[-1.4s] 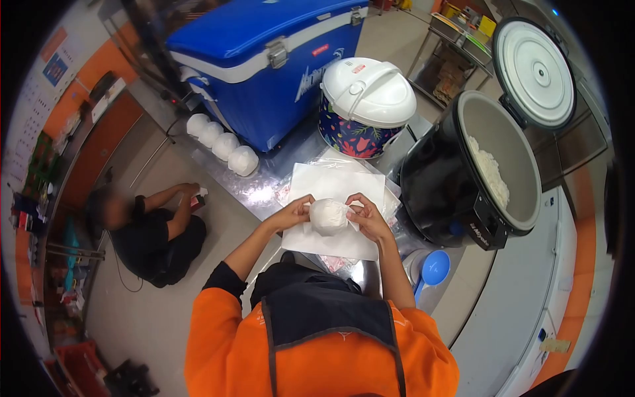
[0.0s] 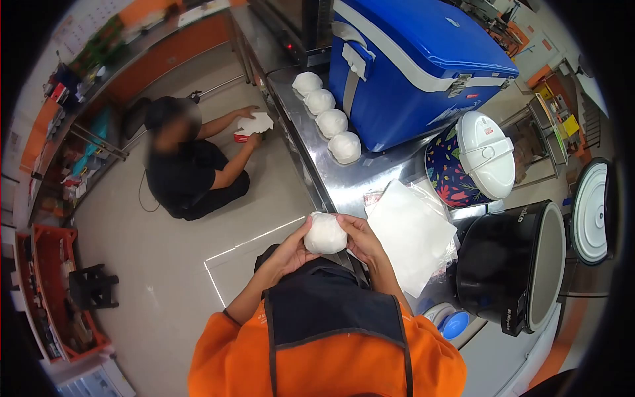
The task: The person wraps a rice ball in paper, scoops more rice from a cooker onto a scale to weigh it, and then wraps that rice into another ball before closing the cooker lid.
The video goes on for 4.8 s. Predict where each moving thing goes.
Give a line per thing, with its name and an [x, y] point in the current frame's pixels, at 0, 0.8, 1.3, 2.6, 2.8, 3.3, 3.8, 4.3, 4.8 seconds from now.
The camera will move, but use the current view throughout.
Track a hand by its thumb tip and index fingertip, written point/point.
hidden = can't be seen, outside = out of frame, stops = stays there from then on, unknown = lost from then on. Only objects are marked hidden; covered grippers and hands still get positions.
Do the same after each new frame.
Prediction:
paper-wrapped rice ball: [325, 233] [349, 190] [361, 177] [365, 172] stops
blue plastic rice scoop: [453, 326] [453, 326] [453, 326] [488, 373] [551, 346] [532, 251] [529, 270] [522, 278] [513, 268]
left hand: [308, 217]/[327, 227] [349, 171]/[348, 173] [342, 165]/[336, 152] [385, 226]/[380, 215] [388, 227]/[383, 220] [392, 215]/[388, 208] [388, 214]/[384, 204] stops
right hand: [342, 216]/[329, 217] [336, 204]/[363, 176] [348, 188]/[376, 170] [476, 375]/[479, 376] [547, 362]/[550, 359] [544, 265]/[545, 257] [542, 286]/[541, 285] [537, 283]/[535, 282] [529, 278]/[528, 276]

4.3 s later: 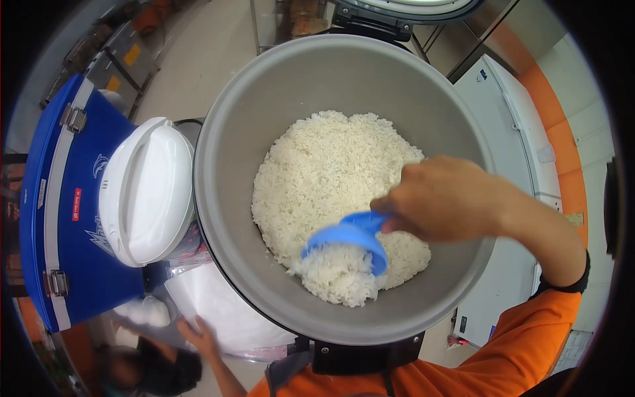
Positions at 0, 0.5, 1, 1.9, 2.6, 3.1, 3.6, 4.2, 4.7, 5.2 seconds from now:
blue plastic rice scoop: [347, 246] [330, 227] [288, 173] [291, 249] [265, 244] [291, 220] [276, 231] [299, 198] [317, 174] [310, 180]
left hand: [195, 319]/[186, 319] [197, 319]/[186, 317] [196, 319]/[185, 317] [194, 322]/[186, 320] [275, 300]/[243, 266] [272, 299]/[241, 264] [269, 294]/[244, 266] [283, 311]/[249, 269] [274, 305]/[241, 268] [274, 309]/[233, 271]
right hand: [389, 223]/[392, 209] [374, 207]/[375, 198] [321, 171]/[319, 150] [362, 275]/[366, 273] [325, 266]/[339, 261] [341, 207]/[345, 218] [325, 223]/[352, 228] [284, 285]/[269, 207] [380, 180]/[379, 160] [379, 182]/[394, 168]

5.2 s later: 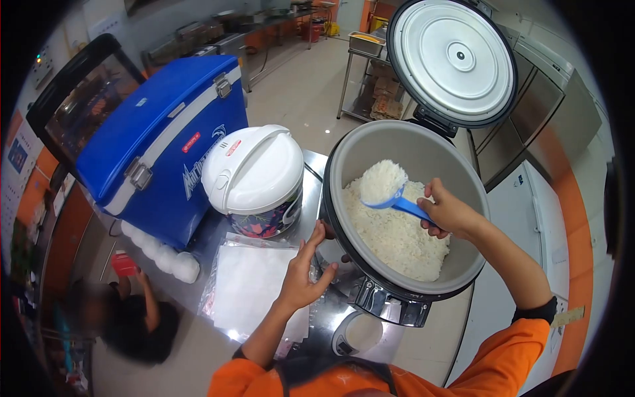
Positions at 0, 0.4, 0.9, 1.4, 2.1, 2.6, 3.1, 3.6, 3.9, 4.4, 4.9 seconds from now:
blue plastic rice scoop: [386, 190] [361, 199] [348, 208] [349, 204] [437, 148] [440, 152] [440, 146] [439, 155] [438, 156] [444, 170] [480, 233]
left hand: [332, 266]/[321, 227] [333, 266]/[324, 230] [337, 277]/[326, 240] [337, 280]/[326, 234] [325, 267]/[323, 236] [277, 291]/[277, 272] [252, 309]/[250, 294] [257, 307]/[256, 293] [258, 304]/[257, 291] [256, 317]/[253, 303] [235, 353]/[234, 342]
right hand: [419, 199]/[427, 195] [399, 197]/[402, 185] [371, 197]/[369, 174] [361, 193]/[364, 186] [472, 201]/[471, 204] [472, 206]/[471, 208] [475, 201]/[480, 201] [474, 208]/[474, 209] [473, 208]/[473, 210] [487, 220]/[499, 214] [506, 305]/[514, 297]

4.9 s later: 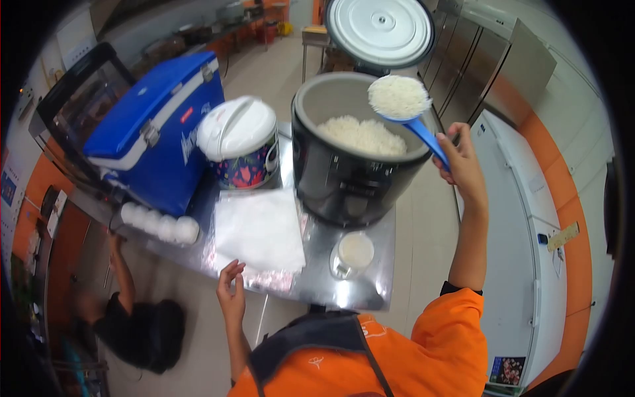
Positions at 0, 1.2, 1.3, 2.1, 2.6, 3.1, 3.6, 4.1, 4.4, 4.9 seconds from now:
blue plastic rice scoop: [401, 102] [363, 241] [362, 242] [362, 244] [362, 243] [439, 137] [337, 123] [322, 128] [320, 125] [316, 116]
left hand: [239, 274]/[237, 263] [251, 318]/[252, 308] [257, 315]/[257, 305] [274, 285]/[277, 276] [290, 260]/[292, 252] [286, 227]/[289, 220] [295, 177]/[291, 162] [298, 173]/[294, 161] [301, 173]/[296, 159] [301, 172]/[295, 155]
right hand: [440, 134]/[448, 133] [374, 267]/[376, 269] [376, 269]/[376, 271] [395, 272]/[389, 273] [367, 263]/[373, 269] [463, 134]/[470, 153] [353, 117]/[360, 121] [343, 129]/[354, 135] [341, 129]/[348, 131] [336, 120]/[342, 124]

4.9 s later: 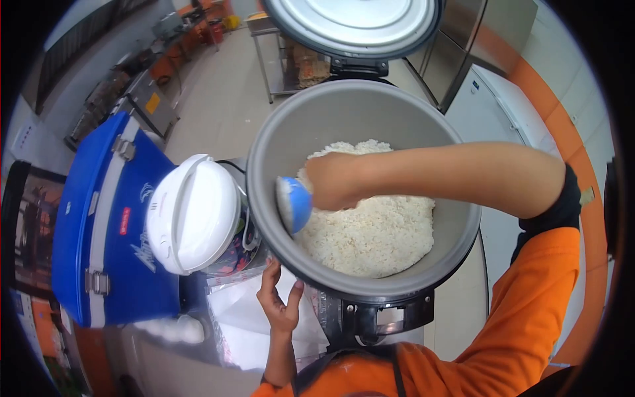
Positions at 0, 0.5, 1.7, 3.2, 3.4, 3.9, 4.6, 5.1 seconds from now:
blue plastic rice scoop: [295, 203] [434, 178] [392, 325] [389, 331] [389, 331] [389, 331] [469, 314] [364, 169]
left hand: [296, 284]/[281, 259] [268, 341]/[262, 326] outside [301, 346]/[288, 324] [299, 358]/[268, 339] [275, 344]/[268, 335] [258, 356]/[243, 346] [266, 351]/[253, 340]
right hand: [328, 201]/[341, 202] [495, 219]/[483, 231] [400, 336]/[404, 329] [407, 304]/[404, 292] [424, 313]/[419, 305] [423, 324]/[420, 322] [483, 319]/[478, 332] [396, 162]/[410, 166]

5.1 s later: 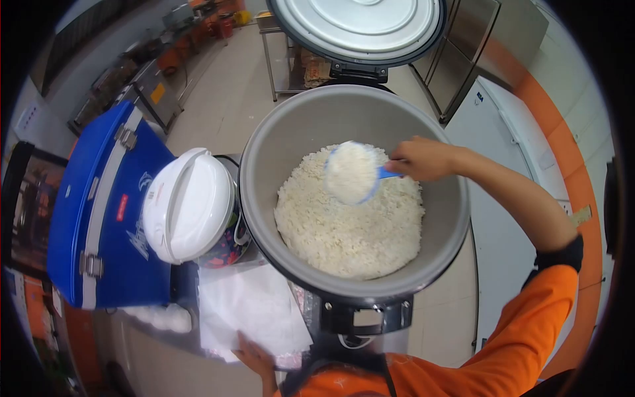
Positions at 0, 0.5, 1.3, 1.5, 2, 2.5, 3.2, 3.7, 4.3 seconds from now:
blue plastic rice scoop: [355, 173] [299, 189] [280, 194] [275, 192] [448, 300] [370, 327] [375, 317] stops
right hand: [388, 167]/[402, 172] [322, 185]/[344, 194] [320, 214]/[333, 214] [318, 194]/[337, 202] [495, 326]/[471, 325] [383, 347]/[395, 339] [380, 340]/[385, 331] [396, 335]/[396, 328] [400, 334]/[388, 338]

